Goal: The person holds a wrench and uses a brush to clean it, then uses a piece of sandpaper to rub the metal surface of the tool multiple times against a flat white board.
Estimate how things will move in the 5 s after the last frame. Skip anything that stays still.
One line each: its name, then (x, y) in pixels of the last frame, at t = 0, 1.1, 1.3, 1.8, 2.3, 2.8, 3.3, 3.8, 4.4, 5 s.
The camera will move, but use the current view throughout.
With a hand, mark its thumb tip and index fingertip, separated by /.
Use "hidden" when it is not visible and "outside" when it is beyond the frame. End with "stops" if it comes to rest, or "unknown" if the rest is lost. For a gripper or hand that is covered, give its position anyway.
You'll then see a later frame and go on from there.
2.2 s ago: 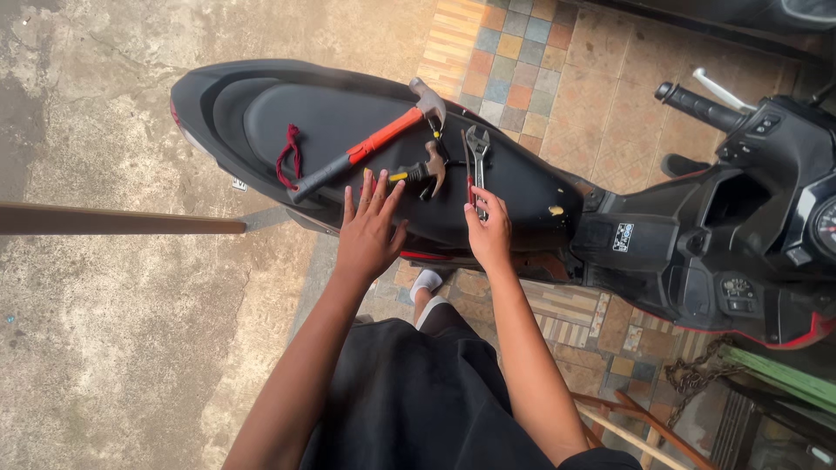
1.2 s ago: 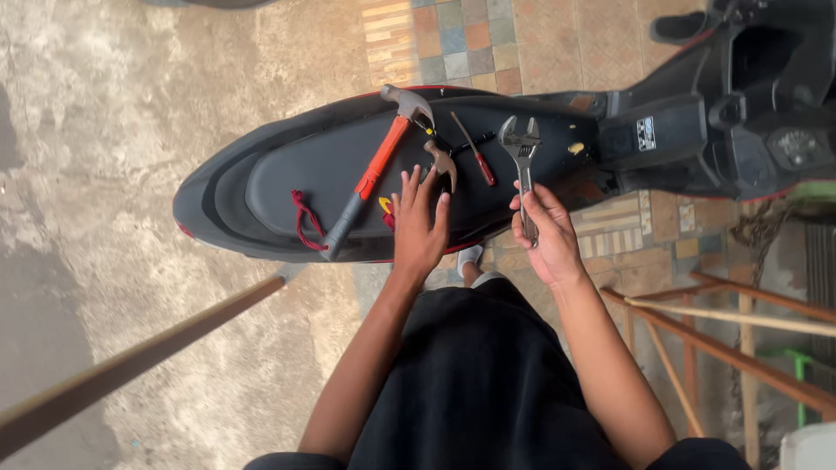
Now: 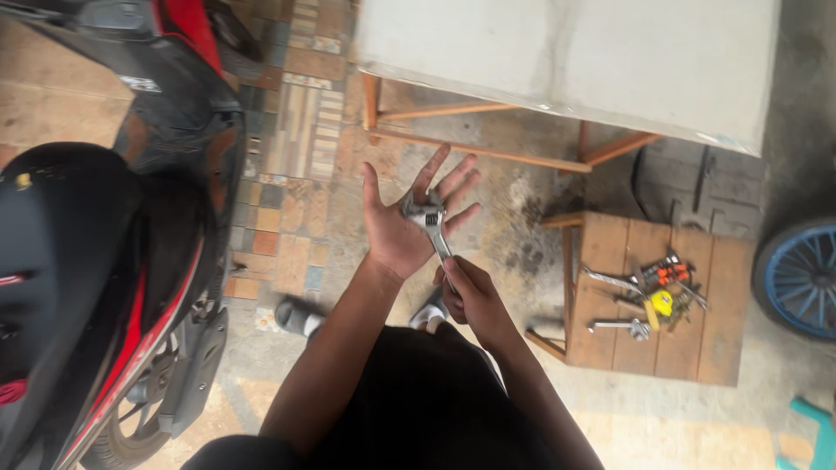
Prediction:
silver adjustable wrench: (439, 242) (625, 74) (630, 49) (647, 8) (659, 4) (643, 14) (604, 62) (573, 45) (569, 52) (579, 37)
left hand: (357, 162)/(450, 146) (618, 59)/(603, 52) (622, 38)/(608, 34) outside outside outside/(622, 14) (592, 59)/(581, 44) (562, 64)/(560, 43) (558, 78)/(556, 60) outside
right hand: (451, 262)/(440, 284) (619, 112)/(602, 133) (624, 86)/(606, 107) (634, 52)/(614, 74) (646, 44)/(626, 66) (635, 49)/(613, 73) (607, 75)/(589, 105) (705, 34)/(716, 18) (635, 52)/(635, 53) outside

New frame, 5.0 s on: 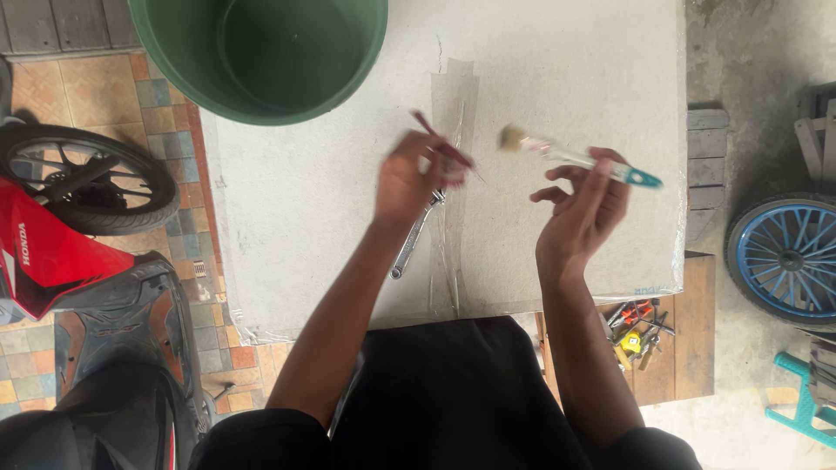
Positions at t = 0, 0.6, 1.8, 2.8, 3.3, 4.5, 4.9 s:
silver adjustable wrench: (418, 228) (415, 222) (414, 229) (411, 227) (408, 232) (436, 235) (428, 223)
white paintbrush with teal tip: (580, 158) (488, 215) (443, 185) (423, 208) (415, 199) (452, 234) (475, 218)
red and white striped cloth: (445, 148) (367, 131) stops
left hand: (442, 154)/(451, 145) (421, 252)/(410, 222) (428, 238)/(394, 195) (422, 239)/(392, 196) (419, 242)/(389, 197) (449, 289)/(443, 259) (449, 287)/(442, 255)
right hand: (600, 164)/(580, 152) (486, 214)/(490, 207) (433, 182)/(428, 173) (426, 205)/(428, 192) (422, 193)/(428, 188) (428, 211)/(434, 209) (434, 182)/(433, 174)

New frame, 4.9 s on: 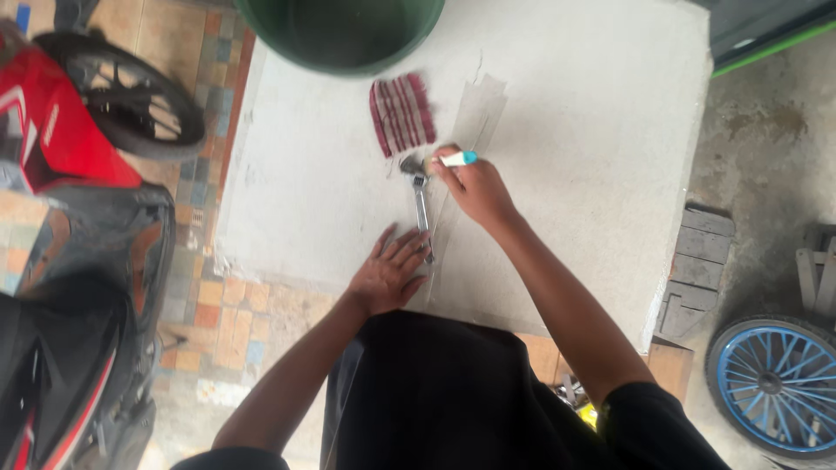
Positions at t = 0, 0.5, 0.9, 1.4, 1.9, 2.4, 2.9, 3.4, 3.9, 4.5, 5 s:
white paintbrush with teal tip: (449, 162) (430, 194) (421, 182) (427, 177) (426, 182) (424, 183) (433, 180) (448, 159) (424, 173) (461, 242) (446, 191)
left hand: (423, 279)/(426, 248) (411, 283)/(417, 259) (411, 281)/(417, 262) (417, 278)/(420, 256) (418, 278)/(421, 251) (419, 278)/(422, 246) (420, 278)/(423, 247) (421, 280)/(423, 248) (420, 274)/(423, 245) (400, 191)/(416, 168) (399, 166)/(418, 150)
right hand: (435, 165)/(438, 162) (412, 200)/(416, 197) (408, 187)/(416, 191) (411, 187)/(419, 192) (411, 193)/(420, 195) (412, 195)/(419, 196) (419, 188)/(425, 191) (431, 163)/(436, 167) (417, 171)/(422, 172) (435, 231)/(439, 224) (425, 183)/(425, 171)

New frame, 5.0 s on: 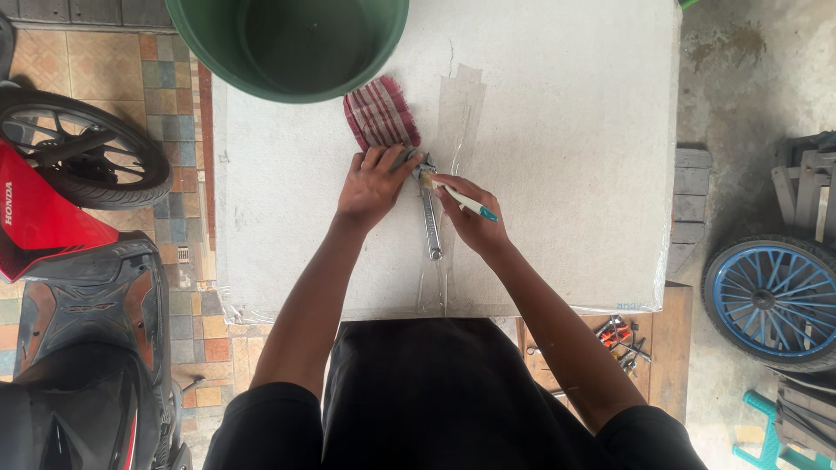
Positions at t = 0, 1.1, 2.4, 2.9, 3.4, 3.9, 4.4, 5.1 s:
white paintbrush with teal tip: (460, 197) (464, 192) (473, 236) (474, 183) (476, 244) (462, 175) (475, 257) (475, 243)
right hand: (438, 194)/(434, 180) (441, 187)/(432, 181) (454, 238)/(442, 234) (453, 181)/(440, 181) (456, 245)/(445, 246) (442, 174)/(431, 174) (457, 257)/(445, 259) (456, 242)/(446, 245)

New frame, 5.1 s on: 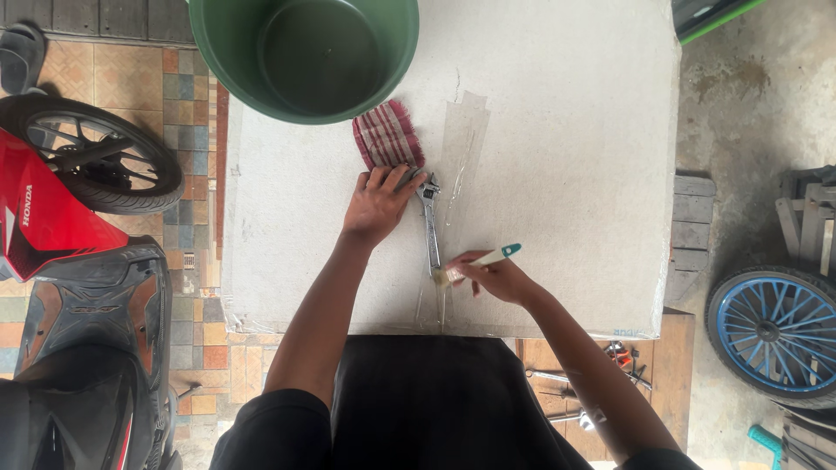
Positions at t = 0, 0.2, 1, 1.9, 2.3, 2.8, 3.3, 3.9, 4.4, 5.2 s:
silver adjustable wrench: (430, 225) (429, 226) (428, 225) (427, 221) (423, 218) (428, 230) (424, 243) (417, 243) (419, 239) (426, 237)
white paintbrush with teal tip: (477, 264) (480, 228) (472, 205) (521, 251) (515, 250) (507, 254) (498, 257) (499, 213) (480, 223) (500, 203)
left hand: (406, 198)/(424, 175) (406, 198)/(423, 176) (401, 195)/(421, 175) (443, 233)/(409, 211) (426, 228)/(415, 218) (424, 236)/(428, 241) (425, 262)/(408, 231) (419, 273)/(401, 227) (423, 268)/(408, 222) (431, 267)/(420, 218)
right hand: (458, 261)/(448, 264) (460, 224)/(448, 228) (449, 203)/(438, 204) (512, 240)/(492, 235) (507, 241)/(487, 237) (496, 245)/(475, 244) (481, 247)/(469, 243) (482, 204)/(474, 203) (458, 217)/(451, 218) (478, 199)/(471, 192)

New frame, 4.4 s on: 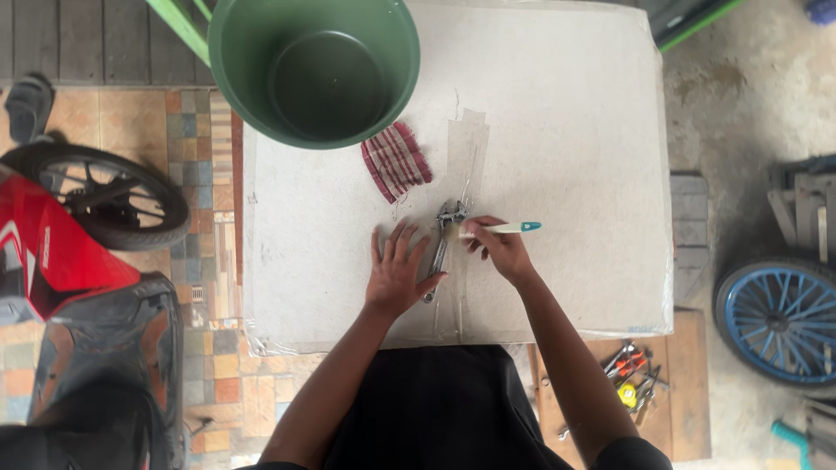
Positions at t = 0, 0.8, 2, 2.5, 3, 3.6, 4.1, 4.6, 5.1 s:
white paintbrush with teal tip: (495, 230) (513, 210) (504, 198) (497, 208) (491, 215) (503, 199) (460, 200) (419, 203) (413, 204)
left hand: (445, 277)/(427, 235) (453, 276)/(438, 230) (454, 277)/(437, 232) (453, 276)/(437, 231) (453, 274)/(436, 230) (453, 272)/(438, 228) (458, 237)/(450, 223) (451, 224)/(437, 230) (441, 222)/(431, 215)
right hand: (475, 226)/(467, 228) (492, 207)/(484, 202) (486, 195)/(477, 191) (479, 205)/(468, 205) (473, 214)/(463, 217) (481, 195)/(474, 200) (445, 208)/(448, 219) (459, 240)/(459, 197) (432, 270)/(460, 199)

